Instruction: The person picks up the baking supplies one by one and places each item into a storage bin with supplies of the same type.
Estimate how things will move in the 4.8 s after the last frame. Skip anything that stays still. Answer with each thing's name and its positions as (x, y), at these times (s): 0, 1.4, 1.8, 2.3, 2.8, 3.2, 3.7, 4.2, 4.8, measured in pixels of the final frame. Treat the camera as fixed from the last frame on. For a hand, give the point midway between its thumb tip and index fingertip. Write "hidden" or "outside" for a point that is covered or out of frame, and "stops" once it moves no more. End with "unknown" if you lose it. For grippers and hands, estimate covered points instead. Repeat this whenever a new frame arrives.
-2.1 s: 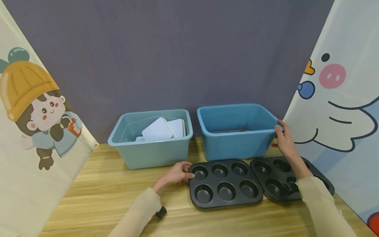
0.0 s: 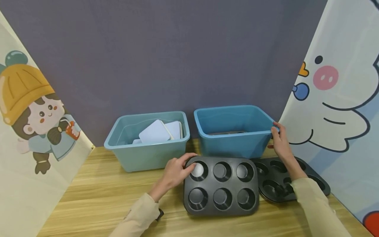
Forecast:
black six-cup muffin pan: (221, 185) (222, 140) (221, 123) (222, 110) (227, 102) (231, 97) (241, 105) (239, 117) (236, 126)
left hand: (198, 160) (195, 119) (195, 106) (199, 94) (202, 85) (204, 85) (213, 95) (218, 104) (219, 112)

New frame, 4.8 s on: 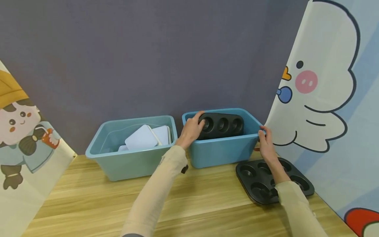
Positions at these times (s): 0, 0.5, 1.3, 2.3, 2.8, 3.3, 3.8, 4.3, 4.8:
black six-cup muffin pan: (221, 132) (223, 136) (218, 136) (216, 138) stops
left hand: (207, 116) (206, 125) (206, 125) (210, 118) (217, 123) (228, 138) (236, 152) (237, 157) (241, 165)

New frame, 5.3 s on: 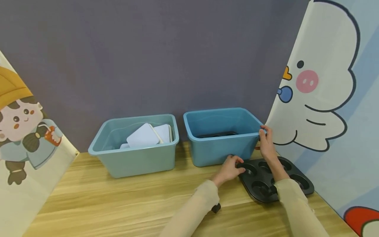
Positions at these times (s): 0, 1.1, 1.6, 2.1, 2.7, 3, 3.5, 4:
black six-cup muffin pan: (273, 179) (265, 181) (253, 181) (242, 181) (232, 180) (230, 180) stops
left hand: (247, 167) (238, 169) (227, 171) (215, 176) (205, 172) (204, 170) (206, 165) (205, 160)

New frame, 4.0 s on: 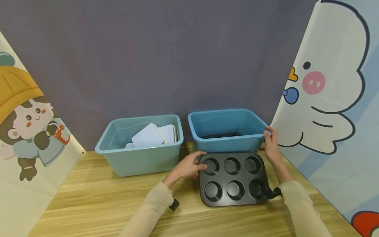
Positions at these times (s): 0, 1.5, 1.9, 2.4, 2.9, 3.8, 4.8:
black six-cup muffin pan: (233, 178) (226, 163) (224, 150) (226, 133) (225, 118) (226, 105) (230, 124)
left hand: (209, 160) (201, 141) (198, 130) (194, 112) (191, 99) (197, 87) (208, 108)

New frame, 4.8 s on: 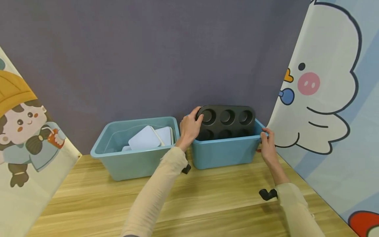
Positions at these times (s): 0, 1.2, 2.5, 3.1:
black six-cup muffin pan: (226, 126) (227, 137) (220, 137) (220, 137)
left hand: (204, 110) (205, 123) (202, 132) (200, 142)

